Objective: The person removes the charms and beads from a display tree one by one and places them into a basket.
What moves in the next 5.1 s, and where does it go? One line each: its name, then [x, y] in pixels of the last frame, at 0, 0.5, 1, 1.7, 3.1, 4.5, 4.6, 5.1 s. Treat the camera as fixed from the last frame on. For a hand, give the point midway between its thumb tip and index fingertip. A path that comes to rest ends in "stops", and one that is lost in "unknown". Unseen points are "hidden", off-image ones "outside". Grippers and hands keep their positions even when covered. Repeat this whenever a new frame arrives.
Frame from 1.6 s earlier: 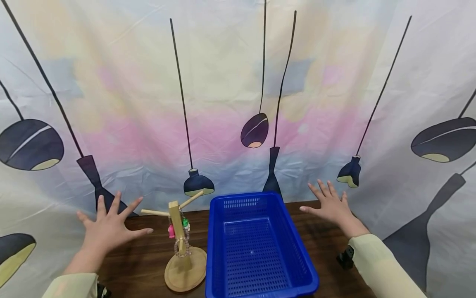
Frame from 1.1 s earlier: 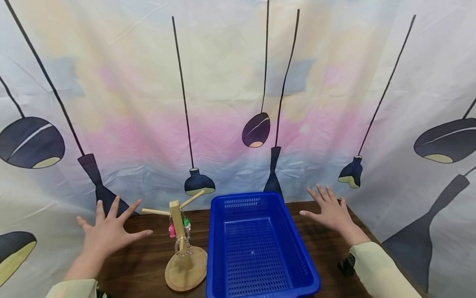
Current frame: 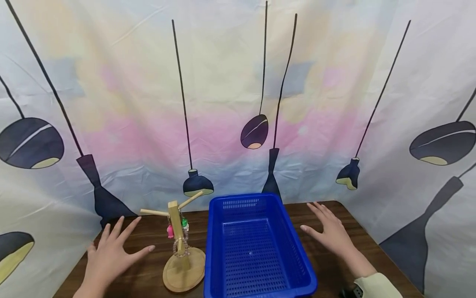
pale pink bead bracelet with charm: [180, 248] [180, 248] [180, 248] [180, 248] [180, 248] [181, 255] stops
left hand: [140, 231] [145, 232] [147, 221] [151, 214] [153, 210] unknown
right hand: [300, 216] [293, 220] [265, 220] [221, 229] [180, 241] [175, 247] stops

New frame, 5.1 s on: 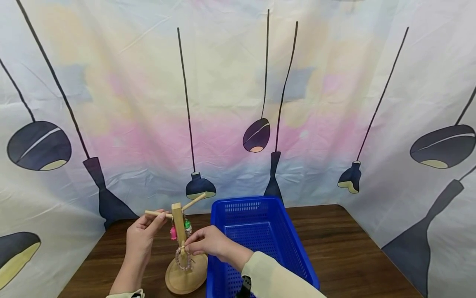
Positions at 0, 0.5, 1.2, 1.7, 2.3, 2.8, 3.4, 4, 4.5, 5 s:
pale pink bead bracelet with charm: [184, 258] [184, 260] [185, 263] [194, 254] [216, 245] [225, 251] [230, 263] [233, 260] stops
right hand: [178, 250] [178, 251] [178, 252] [187, 243] [209, 235] [219, 243] [224, 255] [229, 251] [233, 249] [234, 249]

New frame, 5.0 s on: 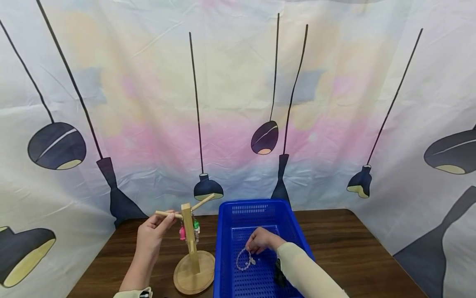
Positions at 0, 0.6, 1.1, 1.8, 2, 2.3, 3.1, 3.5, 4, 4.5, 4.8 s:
green and white charm keychain: [196, 225] [196, 225] [196, 225] [196, 225] [196, 225] [196, 225] [190, 231] [189, 231] stops
left hand: [168, 213] [168, 212] [168, 213] [168, 213] [168, 212] [168, 213] [173, 204] [177, 203] [182, 202] [166, 205] [156, 221]
right hand: [241, 251] [243, 254] [239, 245] [217, 201] [210, 196] [206, 196] [193, 216] [183, 222] [178, 225] stops

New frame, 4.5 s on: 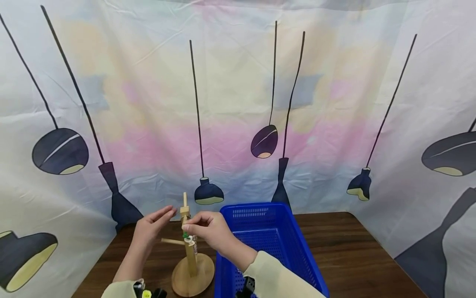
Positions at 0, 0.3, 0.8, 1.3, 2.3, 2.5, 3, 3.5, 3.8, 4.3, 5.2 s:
left hand: [167, 209] [157, 225] [160, 236] stops
right hand: [178, 228] [177, 228] [176, 228] [175, 228] [188, 219] [187, 220] [183, 222] [183, 222] [182, 222] [181, 223] [180, 227]

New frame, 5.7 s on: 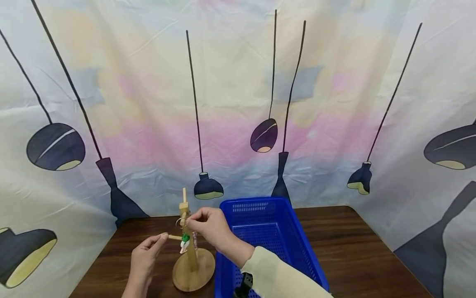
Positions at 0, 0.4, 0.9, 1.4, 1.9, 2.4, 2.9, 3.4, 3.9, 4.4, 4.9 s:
green and white charm keychain: [185, 238] [185, 240] [186, 244] [203, 247] [228, 239] [243, 246] [255, 256] [261, 263] [265, 258] [266, 255] [266, 253]
right hand: [179, 224] [179, 226] [180, 230] [198, 233] [222, 229] [239, 236] [251, 245] [256, 252] [262, 247] [266, 242] [264, 240]

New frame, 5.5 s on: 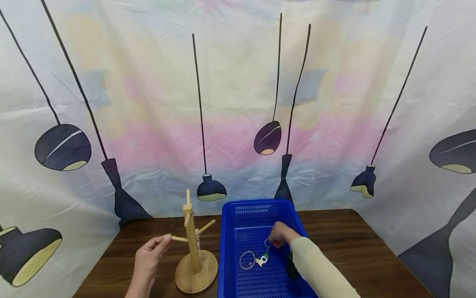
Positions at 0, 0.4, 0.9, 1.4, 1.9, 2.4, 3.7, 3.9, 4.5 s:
right hand: [267, 242] [266, 243] [265, 244] [264, 245] [264, 246] [264, 244] [213, 222] [208, 221] [207, 223]

